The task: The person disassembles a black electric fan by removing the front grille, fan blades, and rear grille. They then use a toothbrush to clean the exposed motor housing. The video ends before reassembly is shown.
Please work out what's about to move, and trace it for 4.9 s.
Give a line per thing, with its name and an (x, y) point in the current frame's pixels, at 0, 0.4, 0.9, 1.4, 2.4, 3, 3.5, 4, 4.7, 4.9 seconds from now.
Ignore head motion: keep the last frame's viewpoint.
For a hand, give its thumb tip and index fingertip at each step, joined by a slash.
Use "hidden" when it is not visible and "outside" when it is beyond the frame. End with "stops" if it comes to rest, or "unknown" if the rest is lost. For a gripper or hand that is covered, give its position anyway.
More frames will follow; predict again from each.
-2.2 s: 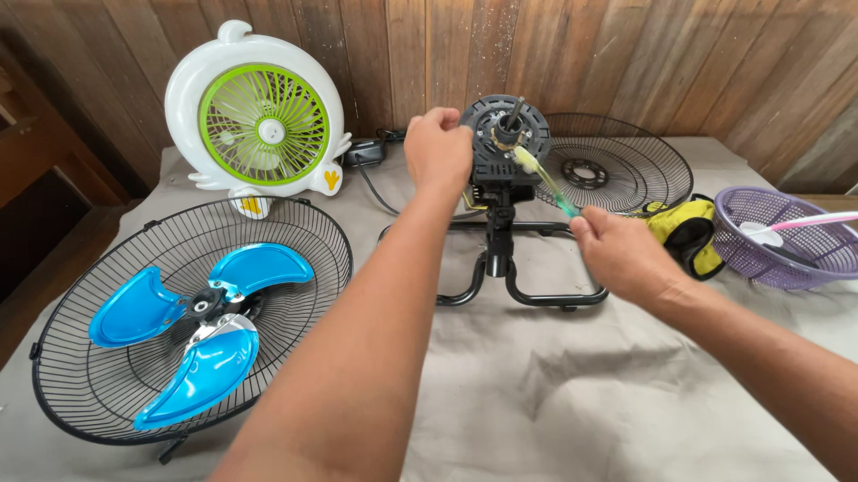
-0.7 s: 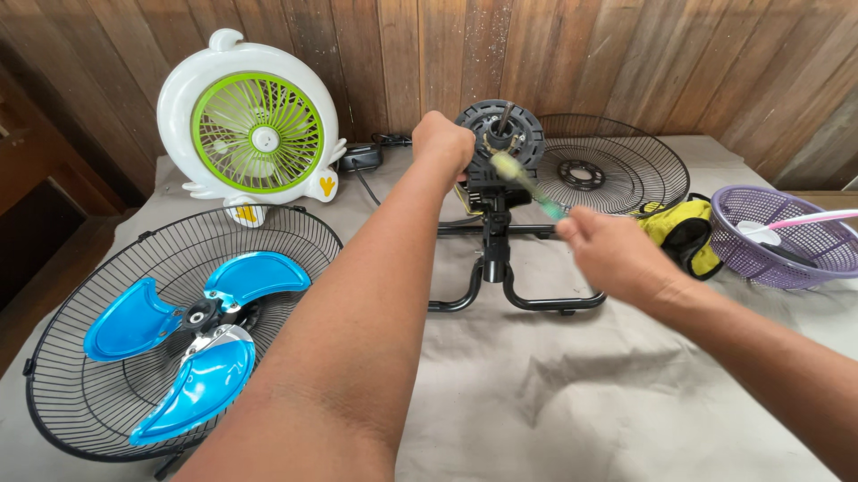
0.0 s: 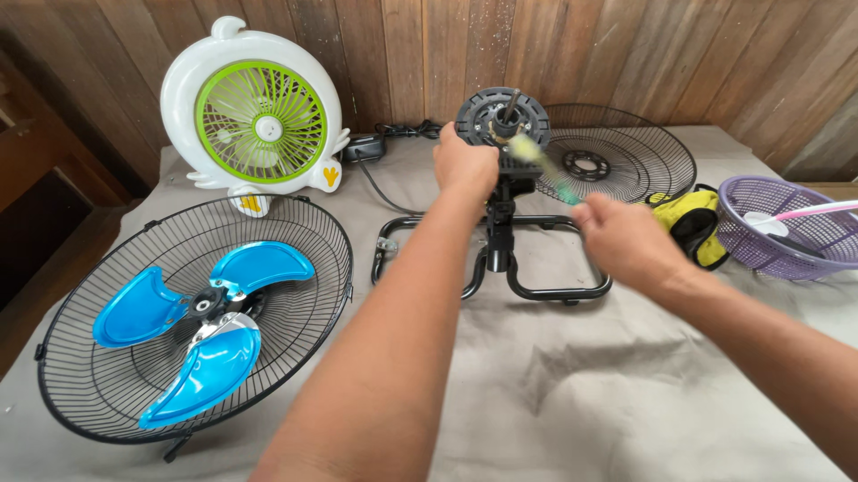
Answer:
green toothbrush with yellow bristles: (552, 175) (552, 170) (550, 157) (542, 145) (550, 179) (563, 129) (552, 158) (561, 150) (532, 185) (533, 184)
right hand: (573, 209)/(584, 221) (573, 208)/(587, 220) (565, 190)/(576, 207) (557, 176)/(571, 191) (573, 213)/(589, 228) (578, 152)/(593, 165) (576, 198)/(587, 227) (579, 198)/(588, 230) (565, 203)/(571, 211) (561, 204)/(569, 213)

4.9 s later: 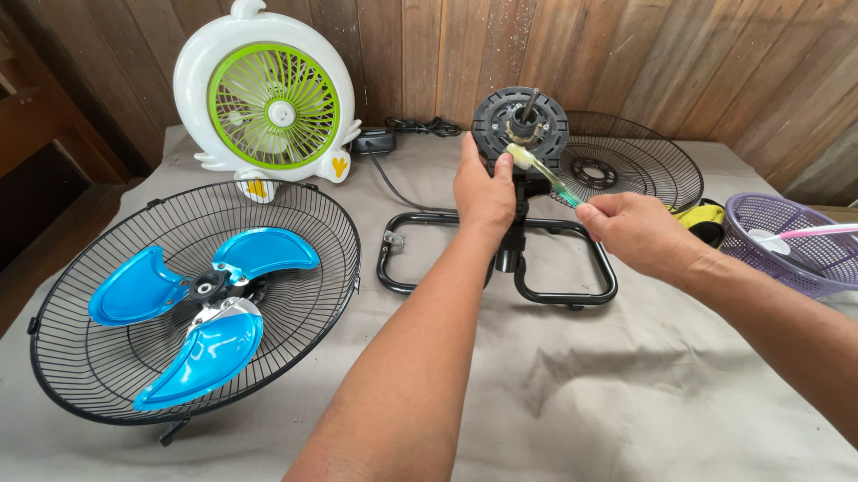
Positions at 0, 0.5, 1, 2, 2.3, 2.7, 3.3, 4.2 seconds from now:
green toothbrush with yellow bristles: (554, 182) (544, 155) (539, 149) (538, 155) (541, 156) (538, 157) (537, 159) (542, 148)
blue three-blade fan propeller: (212, 287) (212, 287) (212, 287) (238, 274) (245, 268) (248, 277) (300, 182) (345, 143)
large black wire fan grille with clips: (198, 300) (198, 300) (198, 300) (239, 290) stops
left hand: (505, 154)/(474, 126) (507, 154)/(473, 128) (509, 158)/(479, 129) (247, 256)/(241, 230) (237, 259)/(256, 244) (282, 281)/(249, 269) (287, 165)/(284, 171) (324, 125)/(334, 127)
right hand: (582, 204)/(588, 214) (567, 185)/(577, 202) (561, 177)/(572, 190) (558, 183)/(573, 213) (558, 183)/(574, 212) (555, 183)/(567, 205) (555, 188)/(565, 205) (559, 168)/(565, 156)

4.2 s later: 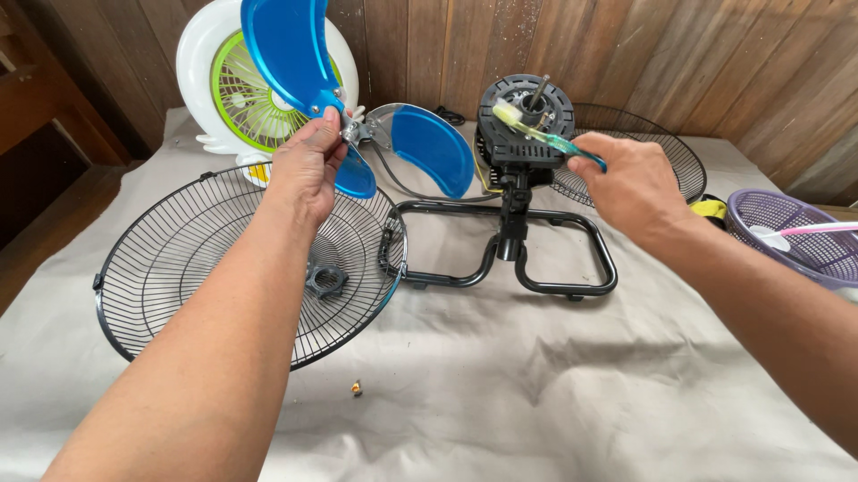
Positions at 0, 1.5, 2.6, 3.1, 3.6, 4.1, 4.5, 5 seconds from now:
green toothbrush with yellow bristles: (550, 139) (601, 152) (580, 167) (588, 155) (577, 160) (568, 163) (586, 166) (600, 156)
blue three-blade fan propeller: (354, 130) (394, 91) (391, 86) (340, 172) (307, 251) stops
left hand: (331, 112)/(340, 114) (369, 64)/(369, 68) (367, 54)/(360, 63) (343, 152)/(325, 149) (376, 150)/(379, 142) (560, 95)/(536, 95) (573, 106)/(547, 109) (551, 158)/(538, 86)
right hand: (566, 159)/(572, 147) (616, 184)/(624, 216) (604, 192)/(617, 228) (603, 189)/(615, 223) (597, 190)/(604, 216) (598, 191)/(602, 206) (598, 201)/(601, 206) (616, 187)/(617, 199)

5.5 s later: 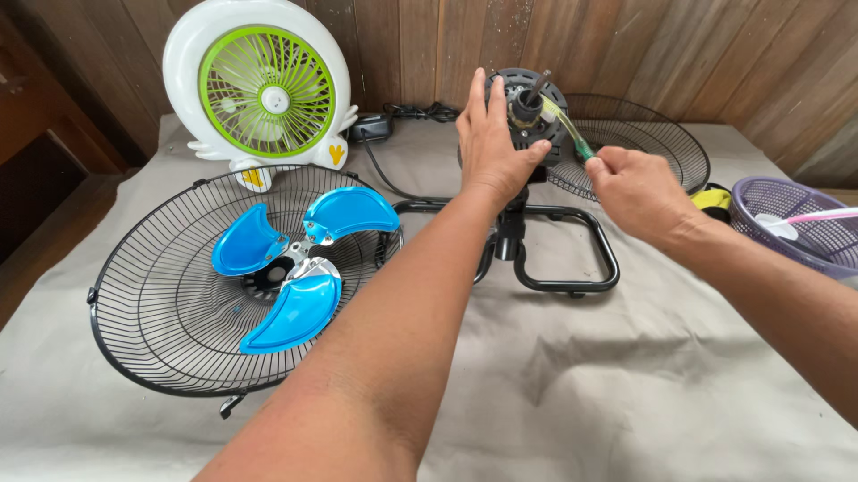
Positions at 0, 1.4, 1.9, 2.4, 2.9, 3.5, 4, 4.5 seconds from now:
green toothbrush with yellow bristles: (574, 135) (580, 141) (585, 141) (574, 135) (568, 125) (589, 121) (638, 168) (616, 273)
pink and white toothbrush: (819, 216) (819, 216) (819, 216) (819, 216) (819, 216) (819, 216) (819, 216) (836, 221)
left hand: (547, 148)/(497, 76) (545, 149)/(466, 69) (544, 145)/(469, 81) (541, 145)/(476, 85) (538, 145)/(476, 85) (539, 143)/(471, 82) (634, 196)/(622, 202) (588, 277)/(577, 276)
right hand: (599, 153)/(601, 162) (596, 171)/(604, 186) (597, 171)/(604, 185) (585, 167)/(590, 184) (583, 155)/(584, 166) (605, 157)/(607, 181) (685, 218)/(676, 228) (798, 200)/(804, 205)

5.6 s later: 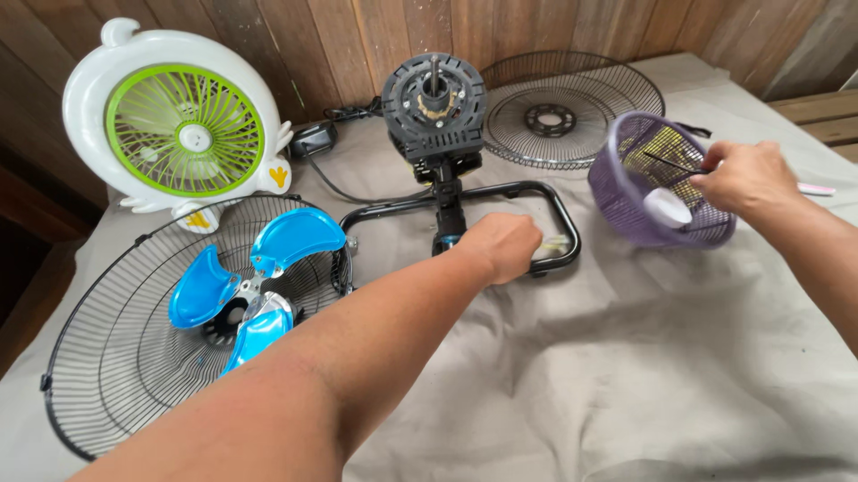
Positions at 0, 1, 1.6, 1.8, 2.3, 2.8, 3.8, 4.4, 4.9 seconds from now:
green toothbrush with yellow bristles: (539, 248) (551, 252) (551, 252) (551, 252) (551, 252) (551, 252) (551, 252) (551, 252) (520, 264)
pink and white toothbrush: (804, 189) (782, 177) stops
black screwdriver: (697, 170) (407, 224) (384, 202) (319, 260) (310, 281) (332, 312) (410, 273) (508, 241) (521, 234)
left hand: (517, 253)/(531, 244) (532, 298)/(546, 235) (531, 302)/(536, 239) (516, 286)/(513, 226) (402, 266)/(383, 222) (485, 276)/(488, 229) (528, 301)/(560, 279) (505, 288)/(542, 261) (493, 273)/(505, 262)
right hand: (687, 177)/(705, 162) (406, 244)/(367, 266) (410, 237)/(380, 257) (405, 236)/(381, 252) (371, 241)/(360, 251) (353, 296)/(346, 297) (410, 260)/(425, 264) (512, 222)/(528, 234) (581, 224)/(567, 201)

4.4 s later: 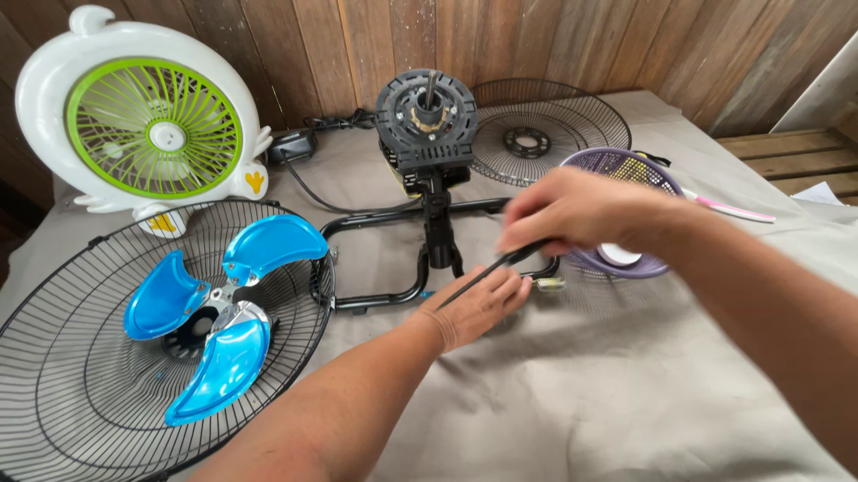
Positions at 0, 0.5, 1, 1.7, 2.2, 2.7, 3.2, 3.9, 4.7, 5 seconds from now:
green toothbrush with yellow bristles: (523, 284) (508, 282) (495, 164) (487, 174) (495, 164) (503, 150) (479, 169) (483, 91) (461, 159) (435, 126)
left hand: (491, 306)/(528, 280) (481, 291)/(494, 280) (484, 181)/(464, 169) (445, 169)/(397, 132) (440, 163)/(397, 120) (439, 167)/(389, 126) (439, 162)/(384, 124) (439, 163)/(375, 123) (445, 170)/(371, 91) (440, 168)/(376, 84)
right hand: (509, 241)/(523, 254) (566, 245)/(551, 222) (526, 198)/(509, 213) (526, 187)/(518, 201) (525, 185)/(520, 200) (530, 184)/(525, 201) (520, 183)/(518, 200) (512, 116)/(509, 135) (497, 179)/(495, 193) (474, 148)/(477, 166)

